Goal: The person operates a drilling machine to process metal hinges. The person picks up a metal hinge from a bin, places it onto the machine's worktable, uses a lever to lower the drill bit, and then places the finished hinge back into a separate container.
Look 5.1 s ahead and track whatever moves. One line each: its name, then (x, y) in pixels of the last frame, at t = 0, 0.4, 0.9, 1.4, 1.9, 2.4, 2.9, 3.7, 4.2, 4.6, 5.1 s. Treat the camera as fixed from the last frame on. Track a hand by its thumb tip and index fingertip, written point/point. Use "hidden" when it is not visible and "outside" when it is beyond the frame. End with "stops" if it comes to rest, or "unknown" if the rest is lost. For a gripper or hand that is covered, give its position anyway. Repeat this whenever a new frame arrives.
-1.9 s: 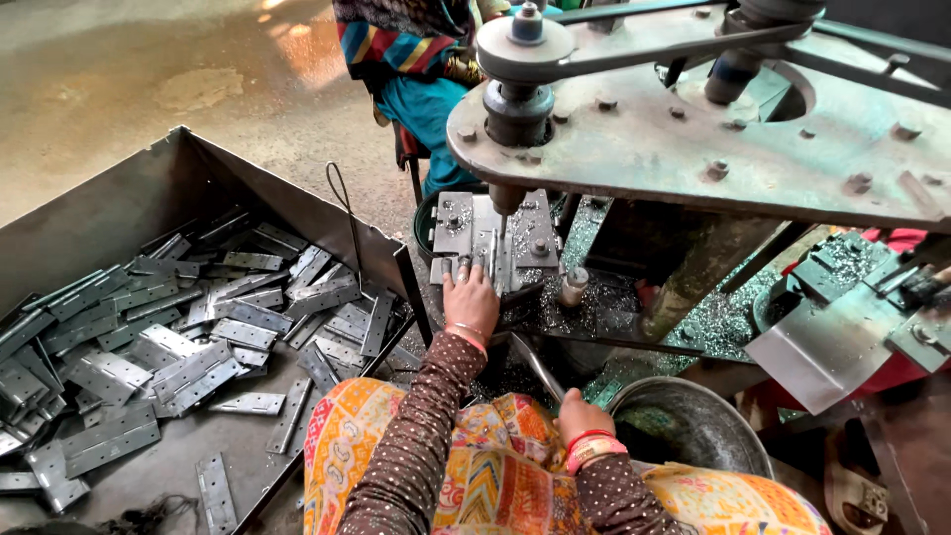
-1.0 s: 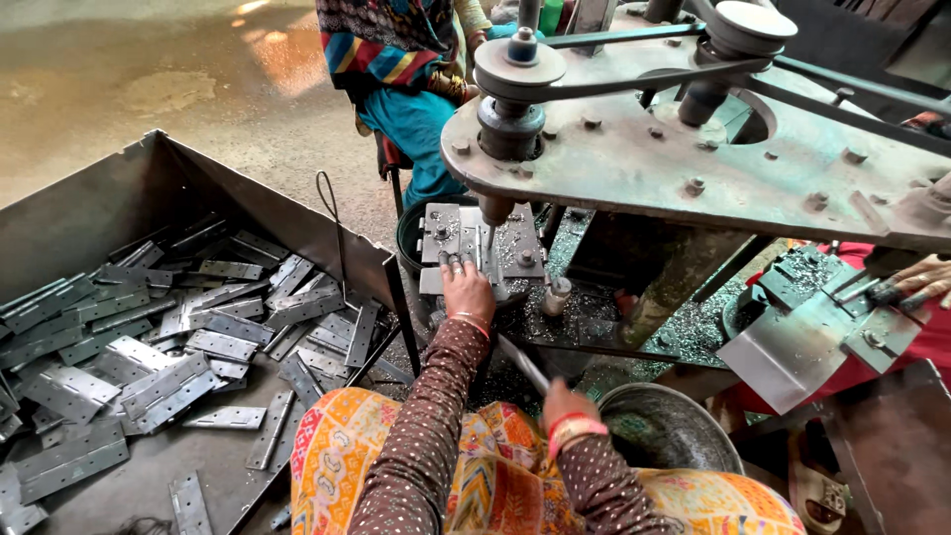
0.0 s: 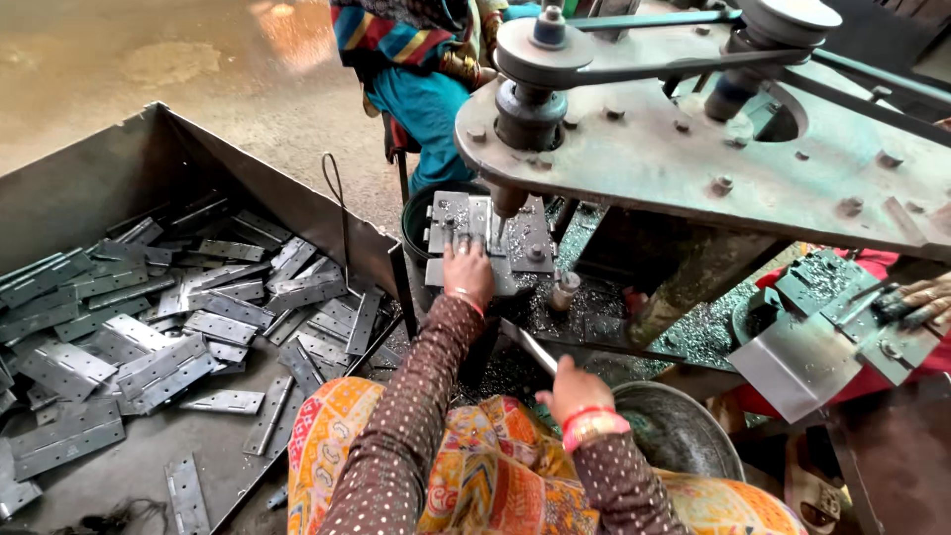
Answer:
metal drill feed lever: (532, 348) (525, 360) (534, 352) (540, 355) (523, 351) (530, 358) (522, 353) (524, 377) (526, 368) (529, 346) (528, 360)
steel hinge: (486, 227) (483, 206) (482, 221) (482, 221) (482, 221) (482, 221) (482, 221) hidden hidden hidden hidden
steel hinge: (187, 495) (187, 495) (183, 471) (186, 484) (283, 344) (493, 282) (485, 269) (478, 248) (483, 238) (484, 229) (482, 221)
left hand: (482, 272)/(479, 268) (484, 250)/(482, 247) (230, 453)/(215, 456) (182, 499)/(158, 494) (285, 348)/(271, 330) (485, 311)/(475, 286) (482, 292)/(475, 291) (482, 279)/(475, 276) (486, 269)/(480, 262) (481, 269)/(479, 261) (478, 255)/(476, 255)
right hand: (541, 397)/(570, 376) (531, 419)/(558, 395) (551, 389)/(567, 369) (552, 385)/(566, 367) (536, 383)/(546, 355) (540, 386)/(549, 358) (539, 390)/(551, 363) (533, 427)/(556, 411) (532, 430)/(556, 401) (538, 398)/(567, 373) (540, 403)/(563, 377)

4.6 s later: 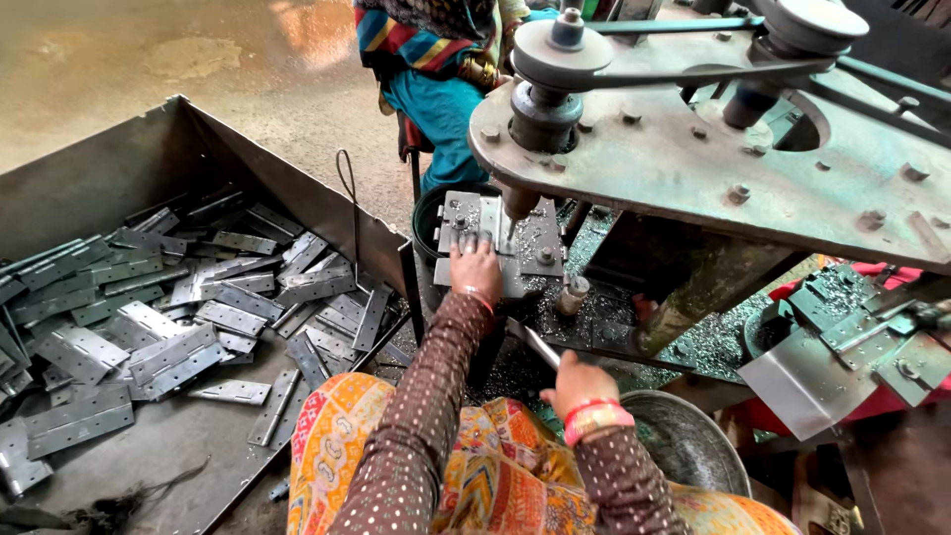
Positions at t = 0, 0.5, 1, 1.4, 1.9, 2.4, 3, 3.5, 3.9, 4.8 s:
metal drill feed lever: (538, 346) (536, 360) (536, 359) (535, 354) (534, 360) (529, 373) (530, 369) (531, 376) (537, 349) (533, 353)
steel hinge: (496, 227) (494, 220) (510, 299) (472, 249) (494, 286) (496, 259) (492, 239) (495, 233) (493, 215) (491, 218)
left hand: (491, 267)/(490, 259) (489, 254)/(487, 253) (497, 308)/(496, 299) (493, 273)/(489, 256) (492, 308)/(477, 288) (493, 291)/(484, 281) (488, 284)/(482, 279) (497, 271)/(492, 263) (491, 257)/(487, 252) (257, 382)/(239, 384)
right hand: (545, 399)/(575, 375) (546, 405)/(571, 379) (543, 392)/(559, 360) (543, 390)/(555, 362) (540, 388)/(551, 361) (538, 441)/(561, 416) (539, 435)/(563, 411) (537, 439)/(564, 412) (540, 410)/(571, 386) (552, 386)/(562, 364)

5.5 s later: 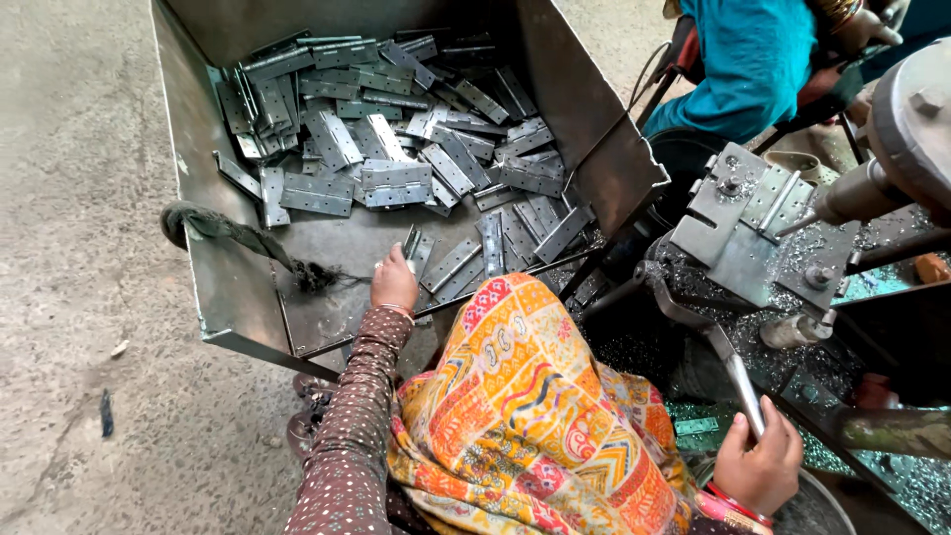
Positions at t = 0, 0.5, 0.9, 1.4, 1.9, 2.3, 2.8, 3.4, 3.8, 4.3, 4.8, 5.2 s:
metal drill feed lever: (739, 377) (732, 376) (734, 383) (730, 378) (735, 377) (704, 385) (721, 374) (725, 369) (699, 396) (704, 386) (700, 384) (724, 367)
steel hinge: (415, 250) (513, 220) (762, 264) (758, 265) (756, 245) (751, 260) (758, 254) (755, 253) (745, 257) (761, 236) (766, 213) (747, 270)
left hand: (409, 265)/(396, 247) (488, 231)/(490, 207) (732, 276)/(708, 238) (719, 278)/(716, 255) (731, 269)/(716, 257) (726, 276)/(720, 257) (720, 286)/(717, 267) (722, 281)/(717, 261) (708, 283)/(701, 275) (725, 269)/(722, 259) (732, 237)/(728, 232) (707, 310)/(704, 291)
right hand: (740, 415)/(764, 403) (731, 409)/(755, 392) (726, 415)/(755, 394) (727, 414)/(757, 393) (732, 416)/(761, 396) (694, 435)/(724, 435) (703, 424)/(744, 433) (707, 421)/(748, 429) (682, 457)/(721, 450) (673, 452)/(718, 443) (670, 447)/(716, 436) (712, 399)/(750, 407)

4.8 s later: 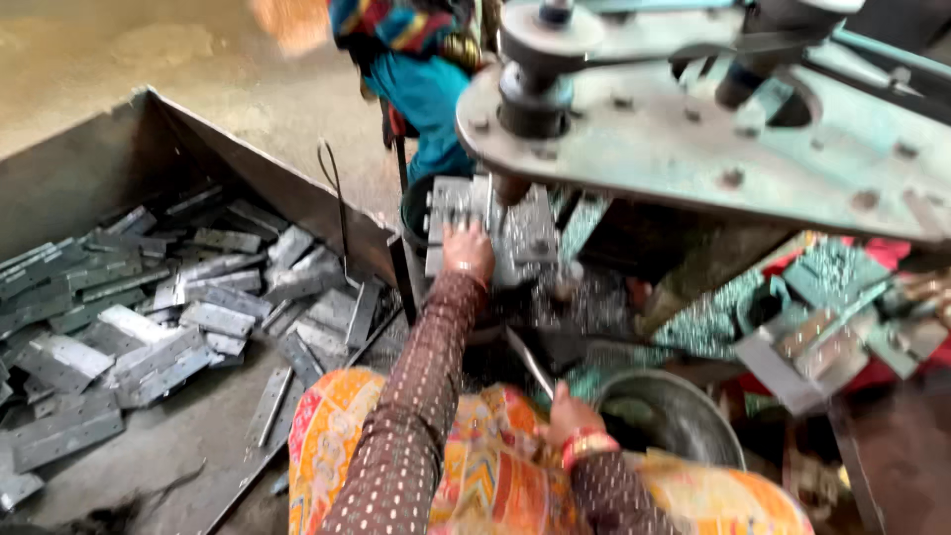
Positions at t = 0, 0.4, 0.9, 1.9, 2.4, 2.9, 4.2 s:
metal drill feed lever: (530, 364) (529, 343) (529, 344) (531, 374) (530, 354) (531, 342) (535, 361)
steel hinge: (484, 217) (489, 267) (483, 251) (491, 261) (485, 239) (484, 225) (484, 212)
steel hinge: (269, 406) (269, 406) (269, 406) (269, 406) (269, 406) (269, 406) (257, 379)
left hand: (480, 243)/(479, 240) (491, 309)/(482, 296) (497, 260)/(491, 256) (487, 285)/(477, 272) (488, 265)/(478, 263) (487, 270)/(484, 260) (270, 371)/(256, 361)
right hand: (538, 430)/(564, 396) (535, 374)/(562, 362) (541, 378)/(560, 362) (542, 430)/(563, 401) (539, 412)/(563, 390) (540, 398)/(567, 370) (547, 392)/(556, 365)

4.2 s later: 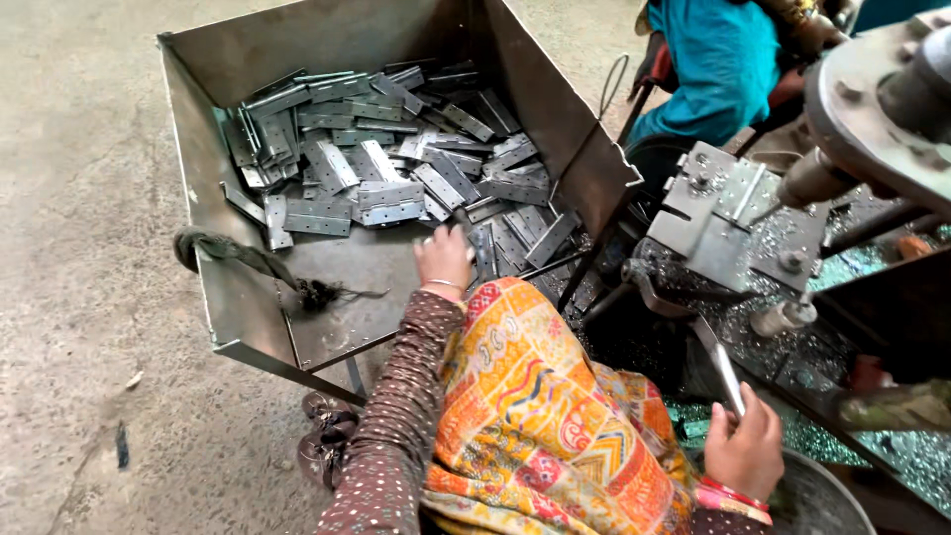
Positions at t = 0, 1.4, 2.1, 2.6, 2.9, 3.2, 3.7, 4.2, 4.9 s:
metal drill feed lever: (721, 367) (726, 367) (721, 362) (720, 365) (715, 353) (708, 343) (707, 362) (723, 352) (713, 360)
steel hinge: (458, 245) (419, 298) (728, 230) (741, 255) (740, 249) (740, 239) (732, 208) (738, 250) (749, 235)
left hand: (464, 244)/(457, 231) (413, 276)/(417, 268) (682, 240)/(678, 212) (706, 280)/(697, 263) (704, 271)/(698, 250) (712, 266)/(703, 250) (682, 237)/(676, 227) (696, 275)/(700, 253) (710, 257)/(703, 243)
right hand: (716, 403)/(745, 383) (725, 402)/(749, 384) (713, 402)/(741, 379) (711, 404)/(742, 380) (708, 388)/(736, 397) (702, 383)/(733, 390) (690, 419)/(731, 413) (705, 393)/(749, 396) (691, 411)/(735, 402)

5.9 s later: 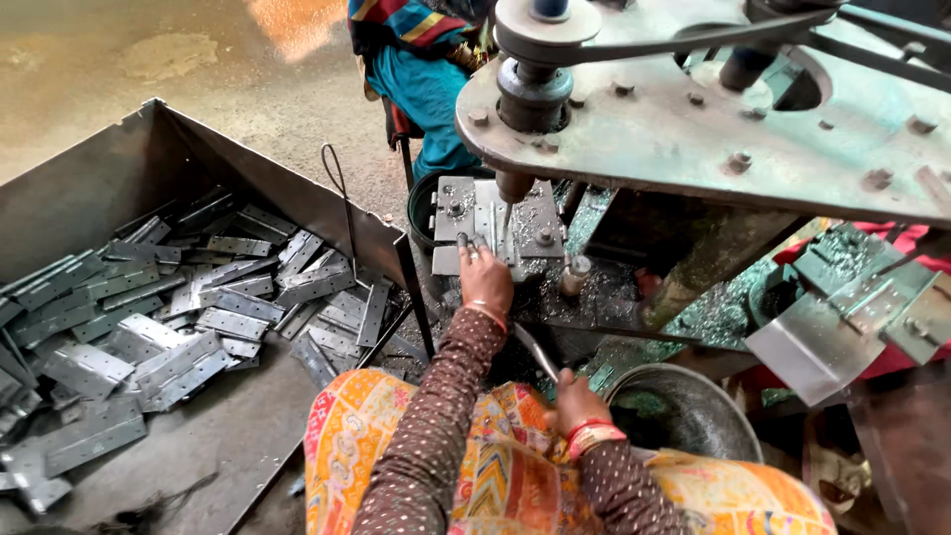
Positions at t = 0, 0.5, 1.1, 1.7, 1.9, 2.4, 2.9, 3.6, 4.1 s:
metal drill feed lever: (536, 352) (535, 348) (537, 353) (544, 337) (550, 336) (543, 333) (542, 333) (539, 346) (538, 348)
steel hinge: (493, 230) (494, 216) (494, 205) (499, 263) (507, 270) (485, 248) (494, 254) (491, 251) (492, 231)
left hand: (497, 268)/(486, 265) (497, 258)/(489, 259) (491, 244)/(484, 246) (505, 305)/(500, 291) (501, 288)/(498, 280) (494, 265)/(481, 240) (500, 277)/(485, 259) (490, 276)/(486, 263) (490, 271)/(485, 270)
right hand: (547, 407)/(567, 378) (542, 400)/(565, 368) (542, 416)/(569, 371) (547, 374)/(571, 334) (549, 374)/(573, 333) (547, 372)/(572, 329) (548, 372)/(569, 334) (549, 391)/(575, 376) (548, 402)/(575, 376)

